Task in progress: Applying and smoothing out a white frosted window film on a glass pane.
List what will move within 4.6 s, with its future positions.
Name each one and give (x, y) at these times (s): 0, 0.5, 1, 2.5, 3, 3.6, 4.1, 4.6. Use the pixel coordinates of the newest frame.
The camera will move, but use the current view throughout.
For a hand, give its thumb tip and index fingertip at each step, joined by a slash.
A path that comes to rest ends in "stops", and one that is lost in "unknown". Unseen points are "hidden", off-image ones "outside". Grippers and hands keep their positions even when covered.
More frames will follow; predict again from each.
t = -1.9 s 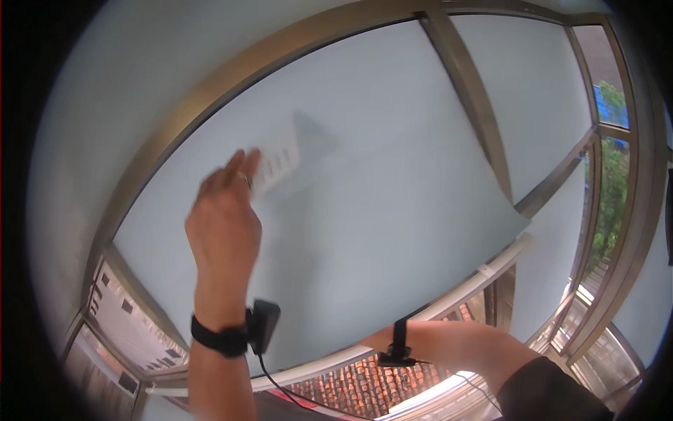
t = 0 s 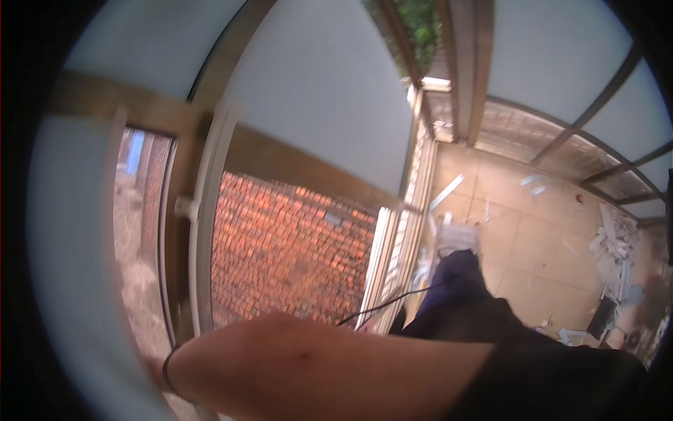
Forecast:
frosted window film sheet: hidden hidden hidden hidden (95, 340) (110, 364) (110, 384) (97, 358)

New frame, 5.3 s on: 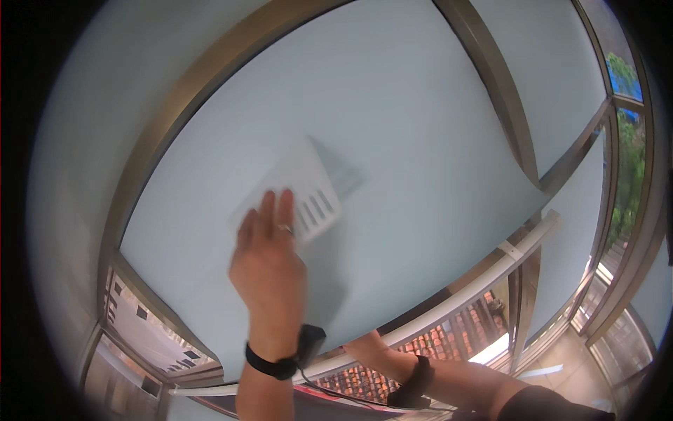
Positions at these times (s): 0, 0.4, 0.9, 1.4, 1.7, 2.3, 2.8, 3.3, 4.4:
white plastic squeegee: (296, 195) (370, 132) (453, 83) (484, 130) (438, 119) (179, 263) (166, 268) (207, 313) hidden
frosted window film sheet: (331, 184) (361, 157) (376, 140) (369, 142) (343, 175) (289, 215) (260, 234) (262, 242) (305, 208)
left hand: (265, 235)/(279, 189) (328, 179)/(348, 136) (427, 105)/(434, 84) (460, 146)/(467, 117) (421, 146)/(419, 114) (173, 300)/(170, 269) (162, 309)/(156, 274) (198, 340)/(196, 313) (234, 420)/(224, 414)
right hand: (340, 335)/(337, 330) (323, 332)/(320, 325) (319, 357)/(315, 349) (325, 364)/(321, 355) (332, 347)/(329, 340) (352, 324)/(351, 318) (355, 308)/(356, 306) (360, 301)/(360, 302) (343, 315)/(344, 323)

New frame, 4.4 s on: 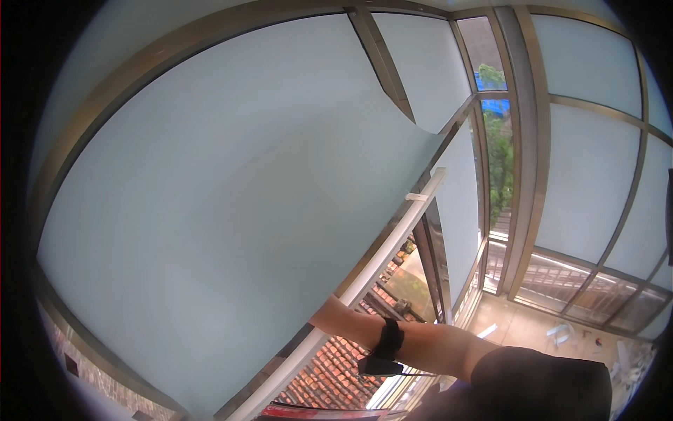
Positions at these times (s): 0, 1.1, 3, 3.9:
white plastic squeegee: hidden hidden (129, 340) (109, 321)
frosted window film sheet: (226, 195) (224, 201) (216, 229) (253, 207)
white numbered backing paper: hidden hidden (327, 336) (333, 283)
left hand: outside outside (130, 383)/(112, 334) (128, 357)/(110, 354)
right hand: (284, 301)/(288, 309) (294, 315)/(304, 334) (321, 333)/(337, 354) (350, 292)/(338, 292)

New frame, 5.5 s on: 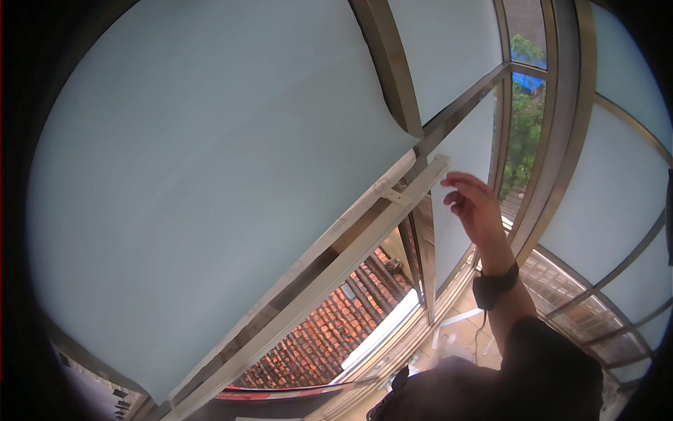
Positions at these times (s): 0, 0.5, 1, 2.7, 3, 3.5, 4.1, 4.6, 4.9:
white plastic squeegee: hidden (281, 420) (280, 416) (103, 328) (97, 342) (87, 333) (196, 208) (296, 114) (321, 43)
left hand: outside outside outside (111, 368)/(95, 335) (110, 378)/(91, 344) (100, 365)/(83, 338) (177, 255)/(186, 209) (269, 147)/(279, 109) (306, 72)/(311, 45)
right hand: (460, 186)/(449, 178) (432, 172)/(416, 157) (422, 169)/(421, 151) (409, 292)/(406, 288) (405, 303)/(401, 299) (408, 309)/(406, 306) (415, 313)/(412, 311) (421, 308)/(418, 307) (422, 308)/(420, 306)

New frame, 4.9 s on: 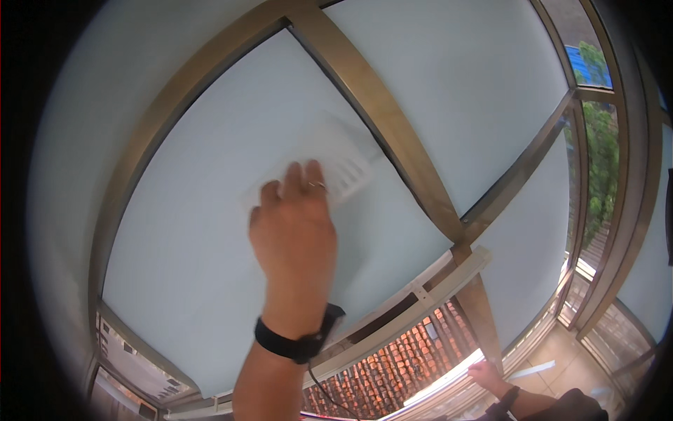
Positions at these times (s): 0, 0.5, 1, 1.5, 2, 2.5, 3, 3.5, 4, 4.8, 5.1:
white plastic squeegee: (321, 168) (359, 193) (212, 379) outside outside outside outside outside outside outside outside
frosted window film sheet: (263, 210) (263, 210) (263, 210) (263, 210) (263, 210) (279, 237) (275, 250) (277, 247) (278, 249) (267, 247) (267, 246)
white numbered backing paper: (368, 316) (368, 316) (368, 316) (368, 316) (369, 303) (372, 314) (358, 330) (360, 323) (364, 328) (370, 334) (363, 334)
left hand: (309, 204)/(311, 172) (345, 226)/(349, 192) (225, 401)/(210, 388) outside outside outside outside outside outside outside outside
right hand: (469, 372)/(469, 370) (470, 371)/(470, 369) (440, 376)/(439, 375) (354, 373)/(345, 359) (445, 249)/(466, 236) (439, 258)/(441, 243) (378, 303)/(391, 272) (382, 301)/(382, 291) (333, 337)/(329, 328) (317, 369)/(312, 367) (305, 367)/(305, 373)

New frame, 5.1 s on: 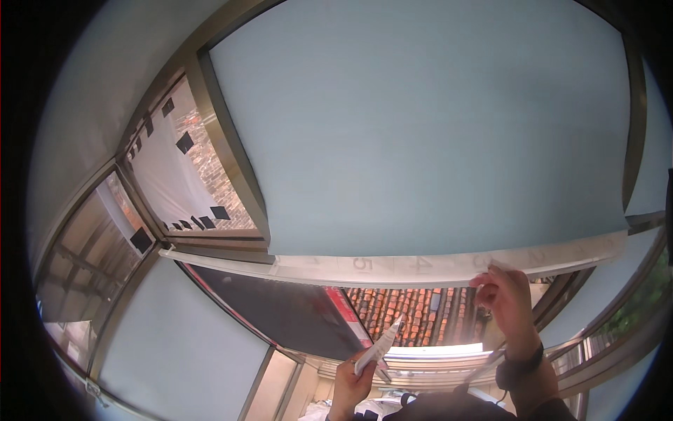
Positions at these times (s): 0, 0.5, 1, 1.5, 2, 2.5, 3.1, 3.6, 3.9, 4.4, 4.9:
white plastic squeegee: (379, 347) (374, 348) (376, 347) (379, 345) (385, 342) (383, 343) (384, 343) (379, 344) (377, 345) (359, 347) (448, 134)
frosted window film sheet: (436, 126) (448, 129) (444, 131) (436, 128) (436, 128) (434, 131) (446, 132) (443, 133) (445, 134) (459, 129) (452, 116)
white numbered backing paper: (447, 265) (463, 259) (459, 253) (452, 262) (445, 277) (448, 282) (454, 290) (450, 295) (450, 297) (468, 283) (476, 273)
left hand: (373, 363)/(375, 352) (368, 364)/(368, 356) (371, 361)/(370, 351) (373, 361)/(375, 354) (380, 357)/(380, 351) (378, 357)/(379, 350) (379, 357)/(378, 349) (376, 357)/(368, 351) (375, 358)/(366, 352) (341, 390)/(357, 358) (420, 158)/(444, 131)
right hand: (495, 265)/(483, 273) (479, 265)/(472, 270) (483, 246)/(478, 252) (477, 256)/(467, 270) (475, 271)/(466, 278) (480, 277)/(473, 281) (474, 293)/(468, 299) (471, 300)/(465, 310) (468, 306)/(463, 313) (487, 298)/(481, 301) (487, 296)/(477, 300)

